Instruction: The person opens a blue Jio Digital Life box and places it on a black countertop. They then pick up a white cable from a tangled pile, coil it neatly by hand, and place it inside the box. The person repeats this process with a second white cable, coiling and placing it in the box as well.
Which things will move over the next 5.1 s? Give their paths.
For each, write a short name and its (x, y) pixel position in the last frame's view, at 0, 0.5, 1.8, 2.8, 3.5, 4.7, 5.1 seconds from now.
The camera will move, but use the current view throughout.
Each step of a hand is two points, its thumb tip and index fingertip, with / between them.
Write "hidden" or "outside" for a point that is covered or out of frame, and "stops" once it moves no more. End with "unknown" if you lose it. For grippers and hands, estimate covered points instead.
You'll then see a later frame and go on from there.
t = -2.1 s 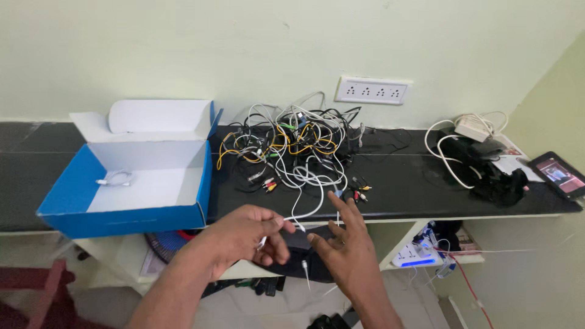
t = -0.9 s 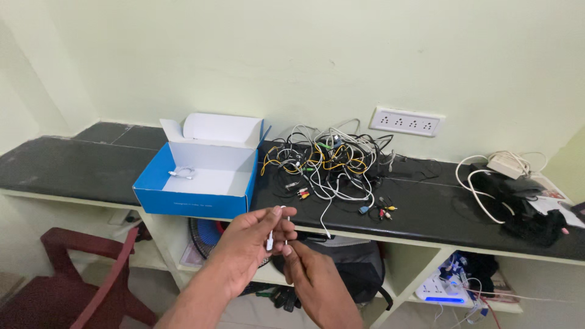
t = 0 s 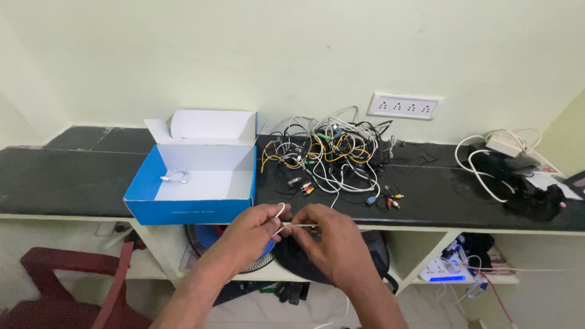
white USB cable: (282, 222) (300, 202) (300, 226) (288, 201) (290, 231) (296, 215) (277, 206)
left hand: (279, 220)/(290, 211) (308, 174)/(322, 190) (306, 230)/(321, 226) (298, 193)/(300, 181) (285, 214)/(297, 227) (301, 203)/(319, 202) (281, 192)/(289, 185)
right hand: (292, 230)/(298, 225) (320, 180)/(315, 174) (325, 203)/(321, 197) (302, 223)/(294, 228) (310, 225)/(306, 230) (303, 223)/(294, 222) (295, 237)/(293, 240)

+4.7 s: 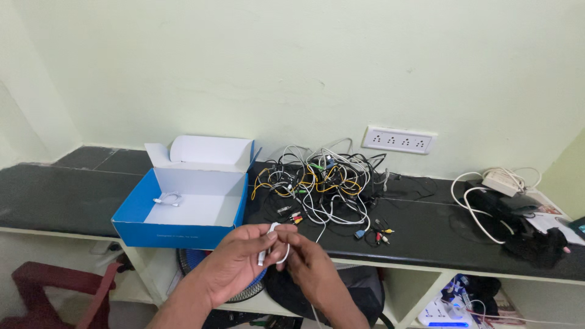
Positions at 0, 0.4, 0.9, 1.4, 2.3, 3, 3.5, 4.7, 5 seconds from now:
white USB cable: (273, 243) (255, 232) (278, 260) (281, 258) (255, 238) (277, 268) (275, 242) (284, 264) (284, 260)
left hand: (275, 231)/(295, 231) (261, 219)/(271, 213) (280, 239)/(295, 263) (289, 238)/(302, 266) (258, 228)/(270, 228) (287, 246)/(300, 278) (286, 236)/(298, 233) (285, 229)/(294, 274) (277, 223)/(286, 268)
right hand: (281, 251)/(273, 250) (269, 266)/(268, 269) (298, 250)/(295, 246) (300, 242)/(295, 242) (276, 276)/(269, 281) (305, 247)/(303, 243) (289, 262)/(281, 263) (307, 239)/(300, 233) (302, 238)/(289, 234)

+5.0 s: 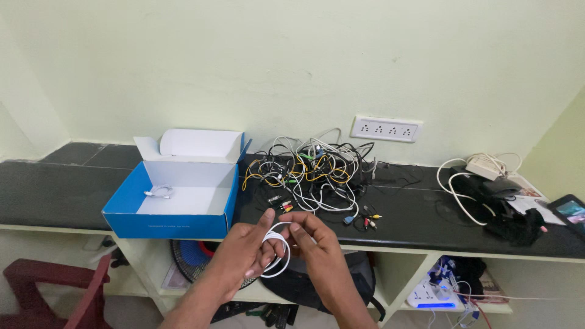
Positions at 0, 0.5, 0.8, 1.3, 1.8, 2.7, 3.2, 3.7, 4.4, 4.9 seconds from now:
white USB cable: (276, 248) (267, 242) (269, 245) (291, 251) (286, 248) (272, 224) (271, 233) (270, 244) (279, 258) (261, 232)
left hand: (268, 212)/(278, 255) (268, 211)/(268, 239) (266, 211)/(275, 233) (287, 239)/(291, 234) (282, 230)/(289, 229) (264, 213)/(271, 221) (263, 218)/(273, 231) (263, 227)/(267, 233) (292, 253)/(299, 240) (269, 218)/(265, 220)
right hand: (292, 225)/(281, 223) (265, 242)/(263, 223) (280, 232)/(278, 223) (306, 224)/(296, 224) (299, 234)/(288, 241) (279, 249)/(278, 239) (285, 238)/(286, 240) (297, 224)/(295, 228) (293, 244)/(283, 243) (281, 234)/(276, 226)

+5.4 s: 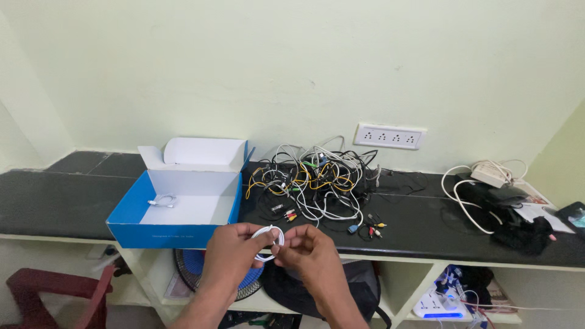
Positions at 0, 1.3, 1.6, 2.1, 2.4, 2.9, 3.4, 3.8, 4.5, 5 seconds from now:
white USB cable: (267, 243) (266, 251) (271, 254) (272, 253) (272, 247) (283, 246) (276, 246) (282, 254) (285, 245) (281, 249)
left hand: (275, 230)/(272, 238) (268, 245)/(272, 245) (269, 254)/(273, 247) (267, 262)/(277, 239) (268, 256)/(276, 233) (276, 248)/(284, 234) (278, 251)/(280, 234) (282, 260)/(275, 254) (261, 244)/(274, 250) (255, 234)/(264, 247)
right hand: (276, 249)/(283, 242) (280, 253)/(276, 264) (283, 254)/(279, 264) (284, 252)/(281, 259) (296, 242)/(289, 246) (306, 243)/(298, 235) (302, 240)/(290, 236) (291, 261)/(292, 237) (296, 246)/(289, 248) (293, 245)/(285, 253)

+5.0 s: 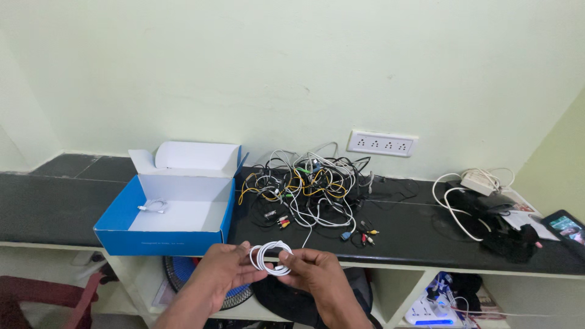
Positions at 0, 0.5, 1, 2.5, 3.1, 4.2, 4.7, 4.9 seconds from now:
white USB cable: (273, 258) (279, 255) (289, 274) (266, 269) (272, 267) (271, 262) (291, 255) (288, 255)
left hand: (247, 242)/(256, 255) (255, 239)/(263, 245) (268, 248)/(278, 254) (257, 264)/(262, 246) (267, 276)/(280, 245) (216, 251)/(218, 249) (232, 244)/(240, 242) (219, 256)/(224, 257)
right hand: (285, 254)/(277, 262) (289, 256)/(284, 263) (293, 262)/(288, 259) (285, 264)/(282, 254) (280, 268)/(289, 244) (324, 258)/(317, 261) (275, 278)/(274, 269) (288, 269)/(304, 253)

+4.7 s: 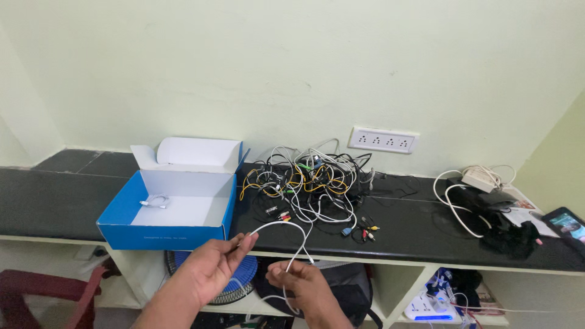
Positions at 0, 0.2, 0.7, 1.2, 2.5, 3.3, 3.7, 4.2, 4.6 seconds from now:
white USB cable: (292, 251) (290, 251) (251, 252) (280, 255) (267, 261) (261, 252) (245, 249) (267, 266) (263, 245)
left hand: (235, 239)/(243, 237) (222, 251)/(227, 252) (241, 239)/(260, 268) (266, 248)/(271, 234) (261, 265)/(274, 268) (263, 232)/(286, 241) (246, 238)/(249, 221) (269, 262)/(285, 269) (259, 232)/(281, 229)
right hand: (277, 273)/(276, 265) (290, 265)/(306, 250) (275, 268)/(268, 255) (298, 253)/(289, 249) (276, 262)/(276, 262) (287, 251)/(284, 252) (261, 277)/(262, 288) (293, 241)/(291, 238) (278, 266)/(270, 265)

